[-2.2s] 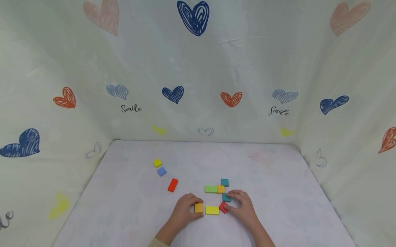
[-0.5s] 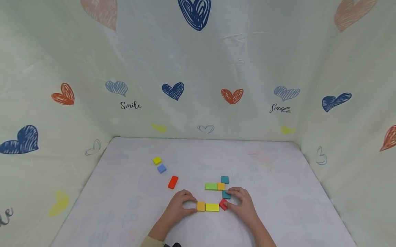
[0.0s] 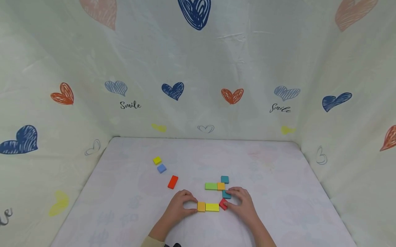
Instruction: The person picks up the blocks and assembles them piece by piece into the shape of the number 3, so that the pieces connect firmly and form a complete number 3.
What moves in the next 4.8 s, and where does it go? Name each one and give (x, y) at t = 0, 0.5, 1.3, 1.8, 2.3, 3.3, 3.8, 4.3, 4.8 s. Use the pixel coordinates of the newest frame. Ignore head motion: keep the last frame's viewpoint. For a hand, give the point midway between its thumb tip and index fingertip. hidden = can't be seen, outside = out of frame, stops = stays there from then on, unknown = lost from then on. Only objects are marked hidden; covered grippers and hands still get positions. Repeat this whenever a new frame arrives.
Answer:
left hand: (196, 210) (197, 210) (196, 208) (178, 188) (161, 183) (145, 188) (143, 189) (145, 188) (149, 187)
right hand: (223, 198) (223, 199) (224, 197) (207, 185) (181, 181) (160, 175) (157, 172) (158, 170) (162, 168)

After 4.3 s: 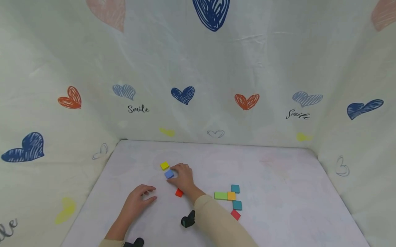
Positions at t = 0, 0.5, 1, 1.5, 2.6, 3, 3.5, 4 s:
light blue square block: (169, 174) (174, 173) (183, 172) (199, 174) (222, 183) (223, 183) (224, 182) (228, 179)
left hand: (152, 196) (156, 195) (169, 194) (181, 195) (207, 200) (213, 197) stops
right hand: (166, 176) (170, 175) (179, 175) (196, 176) (222, 180) (220, 181) (221, 182) (225, 179)

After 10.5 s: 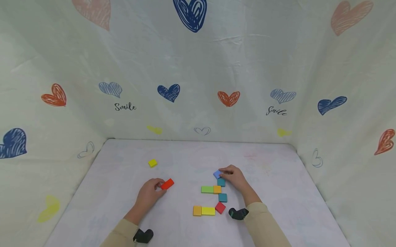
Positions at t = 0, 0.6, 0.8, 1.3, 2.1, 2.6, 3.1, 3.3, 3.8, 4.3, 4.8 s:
red rectangular block: (167, 185) (175, 183) (180, 182) (194, 177) (205, 173) (207, 171) stops
left hand: (162, 190) (170, 188) (175, 186) (189, 181) (200, 176) (202, 174) stops

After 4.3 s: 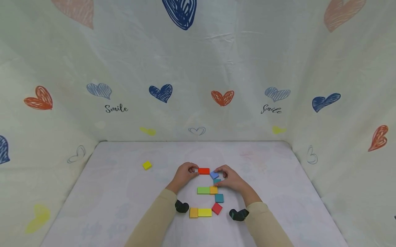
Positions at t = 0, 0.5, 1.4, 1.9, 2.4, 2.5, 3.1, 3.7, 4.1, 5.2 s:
yellow square block: (147, 165) (147, 165) (148, 166) (148, 166) (147, 166) (148, 167) (149, 169) (162, 168) (171, 168) (192, 170)
left hand: (197, 173) (196, 172) (161, 169) (148, 168) (147, 169) (147, 169) (147, 172) (160, 171) (169, 171) (191, 173)

